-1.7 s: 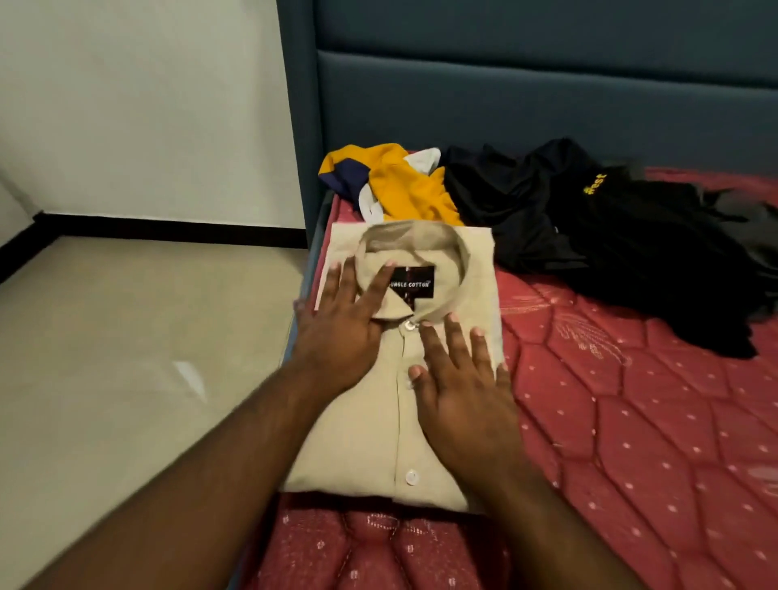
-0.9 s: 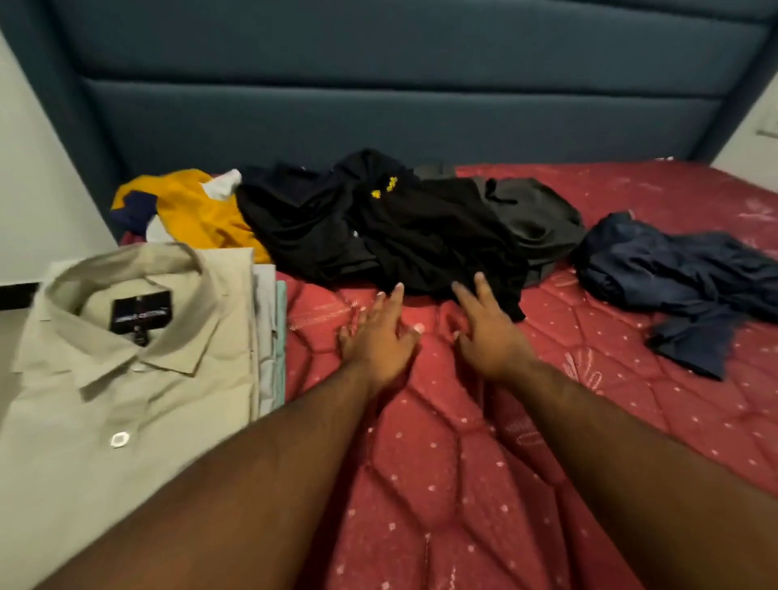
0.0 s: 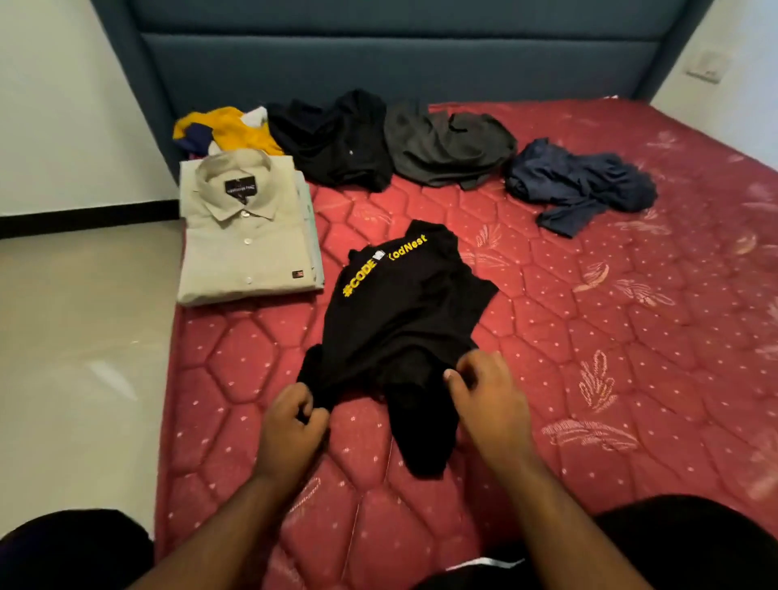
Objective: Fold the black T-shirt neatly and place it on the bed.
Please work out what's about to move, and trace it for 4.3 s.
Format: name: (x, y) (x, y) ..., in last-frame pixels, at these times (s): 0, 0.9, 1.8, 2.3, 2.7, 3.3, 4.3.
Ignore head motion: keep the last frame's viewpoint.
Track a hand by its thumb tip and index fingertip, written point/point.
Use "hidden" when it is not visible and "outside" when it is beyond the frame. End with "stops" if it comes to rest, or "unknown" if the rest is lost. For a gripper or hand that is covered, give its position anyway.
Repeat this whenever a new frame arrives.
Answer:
black T-shirt with KodNest logo: (401, 328) (368, 423) (351, 303) (360, 305) (359, 269) (342, 324) (405, 209)
left hand: (318, 412)/(305, 415) (330, 369)/(328, 351) (301, 428)/(302, 417) (317, 383)/(319, 373) (270, 163)/(256, 183) (372, 406)/(374, 392) (340, 83)/(330, 67)
right hand: (442, 381)/(450, 375) (412, 304)/(377, 277) (498, 400)/(484, 391) (481, 369)/(472, 363) (512, 171)/(526, 172) (386, 421)/(381, 388) (479, 165)/(478, 129)

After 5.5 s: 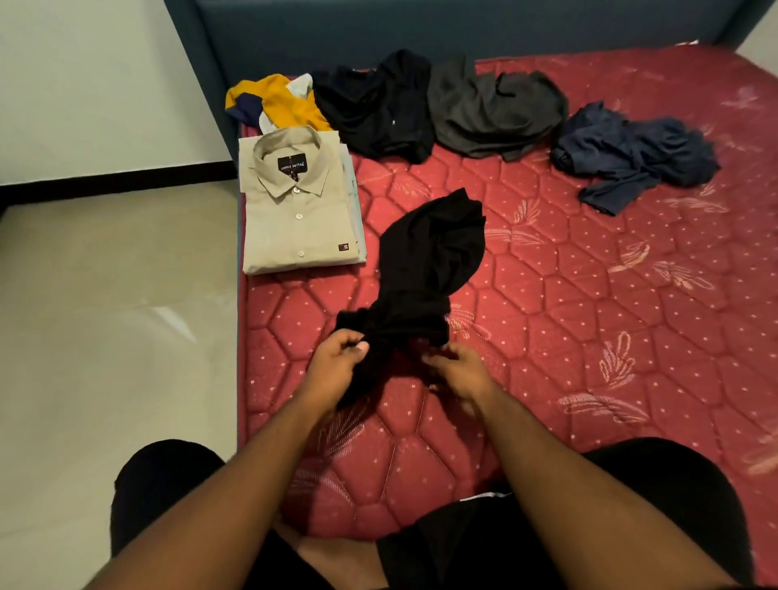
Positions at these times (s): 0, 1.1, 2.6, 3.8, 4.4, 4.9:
black T-shirt with KodNest logo: (416, 280) (404, 286) (414, 305) (405, 286) stops
left hand: (363, 347)/(368, 343) (273, 198)/(257, 202) (409, 256)/(401, 246) (439, 142)/(437, 127) (378, 53)/(408, 123) (338, 52)/(382, 96)
right hand: (425, 360)/(428, 350) (617, 317)/(623, 294) (429, 276)/(426, 244) (460, 190)/(468, 166) (459, 199)/(482, 183) (459, 207)/(457, 189)

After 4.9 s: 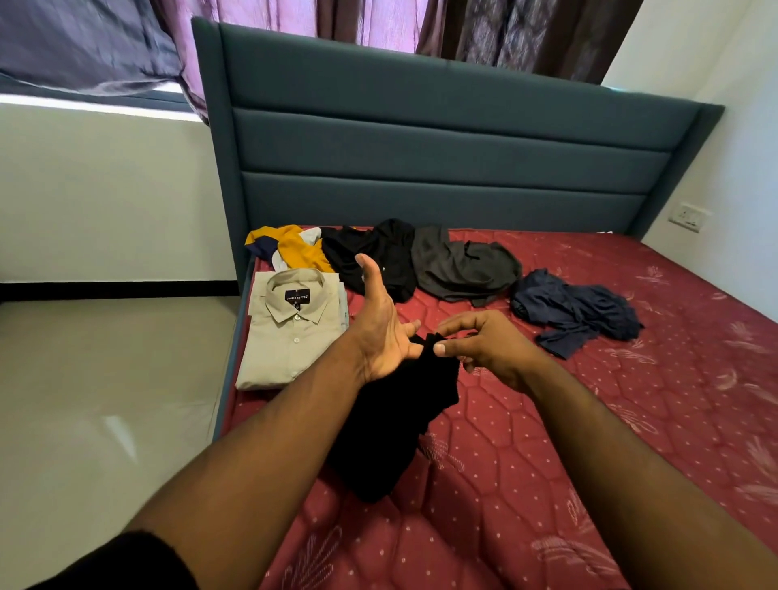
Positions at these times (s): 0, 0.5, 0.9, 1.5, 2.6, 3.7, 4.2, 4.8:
black T-shirt with KodNest logo: (391, 414) (402, 391) (411, 351) (424, 275) (396, 422) (455, 228) (390, 234) (420, 239)
left hand: (359, 252)/(382, 270) (419, 312)/(396, 301) (376, 369)/(375, 363) (345, 292)/(359, 295) (352, 453)/(347, 432) outside outside outside
right hand: (435, 353)/(434, 339) (443, 311)/(455, 309) (471, 239)/(468, 233) (530, 102)/(515, 87) (455, 349)/(435, 340) (724, 90)/(708, 58) (764, 40)/(758, 27) (710, 121)/(668, 95)

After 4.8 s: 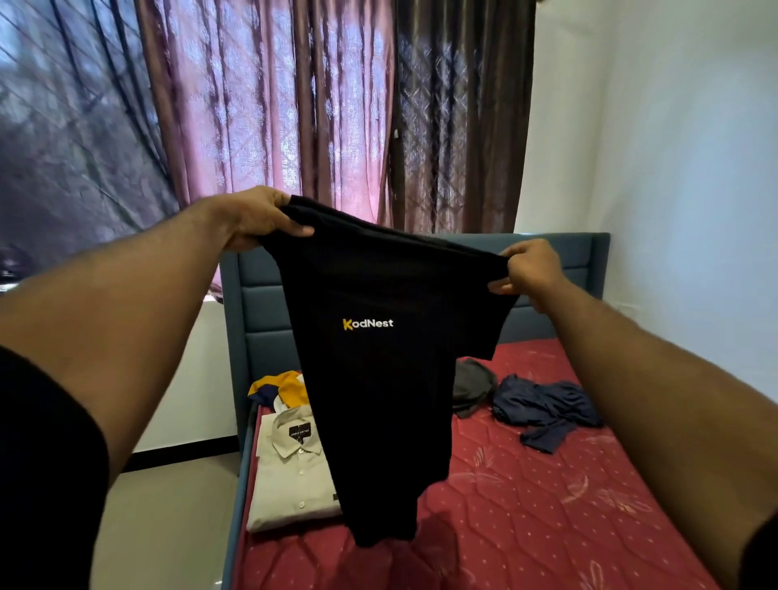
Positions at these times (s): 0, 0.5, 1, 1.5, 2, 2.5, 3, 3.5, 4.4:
black T-shirt with KodNest logo: (383, 359) (359, 335) (372, 386) (397, 265) (412, 507) (405, 535) (400, 533) (405, 545) (421, 580)
left hand: (309, 241)/(314, 228) (294, 170)/(283, 161) (296, 231)/(318, 237) (325, 181)/(336, 179) (318, 581)/(351, 567) outside outside outside (382, 572)/(371, 552)
right hand: (521, 274)/(497, 265) (494, 272)/(484, 269) (507, 290)/(498, 295) (500, 211)/(491, 210) (525, 585)/(516, 575) (479, 560)/(465, 543) (431, 586)/(396, 562) outside (446, 551)/(458, 526)

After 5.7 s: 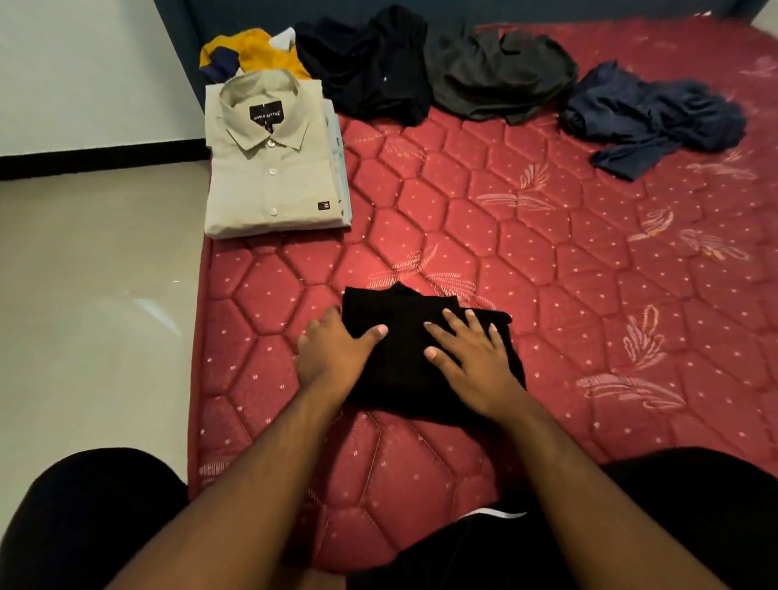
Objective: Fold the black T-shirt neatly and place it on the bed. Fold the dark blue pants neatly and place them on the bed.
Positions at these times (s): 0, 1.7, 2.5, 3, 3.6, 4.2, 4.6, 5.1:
black T-shirt with KodNest logo: (416, 355) (263, 276) stops
dark blue pants: (648, 116) (648, 116) (643, 157) (638, 202) (569, 269) (398, 428) (397, 425) (408, 442)
left hand: (382, 324)/(340, 319) (477, 185)/(478, 152) (512, 182)/(507, 180) (494, 371)/(467, 378) (320, 498)/(314, 464) (329, 473)/(318, 415) (312, 462)/(311, 419) (449, 360)/(498, 344)
right hand: (432, 350)/(426, 321) (501, 205)/(501, 206) unknown

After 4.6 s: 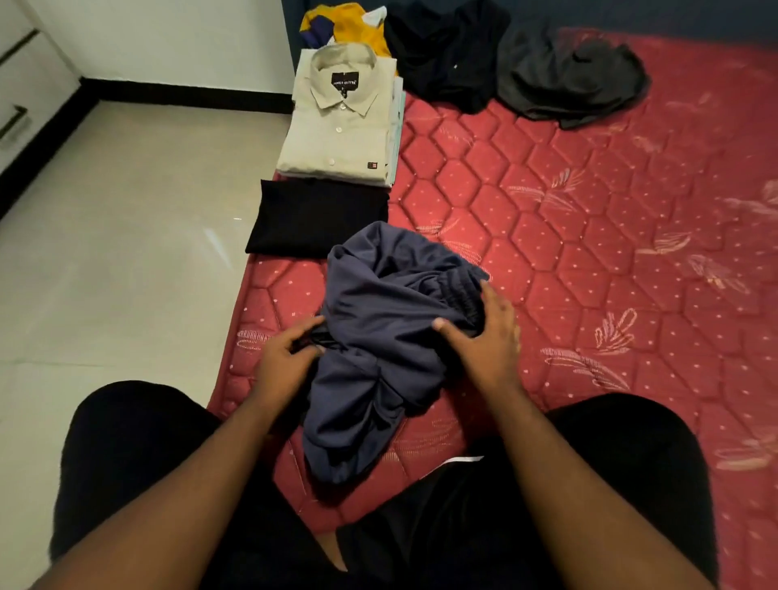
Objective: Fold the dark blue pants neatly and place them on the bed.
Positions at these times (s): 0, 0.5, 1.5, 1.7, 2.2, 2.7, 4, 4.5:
dark blue pants: (383, 331) (401, 326) (403, 290) (420, 301) (406, 337) outside outside hidden
left hand: (317, 346)/(324, 314) (435, 297)/(479, 298) (413, 367)/(412, 337) (400, 353)/(395, 332) (390, 263)/(393, 226) unknown
right hand: (437, 322)/(480, 285) (467, 355)/(475, 323) (461, 359)/(446, 330) (457, 348)/(473, 356) (457, 309)/(453, 249) unknown

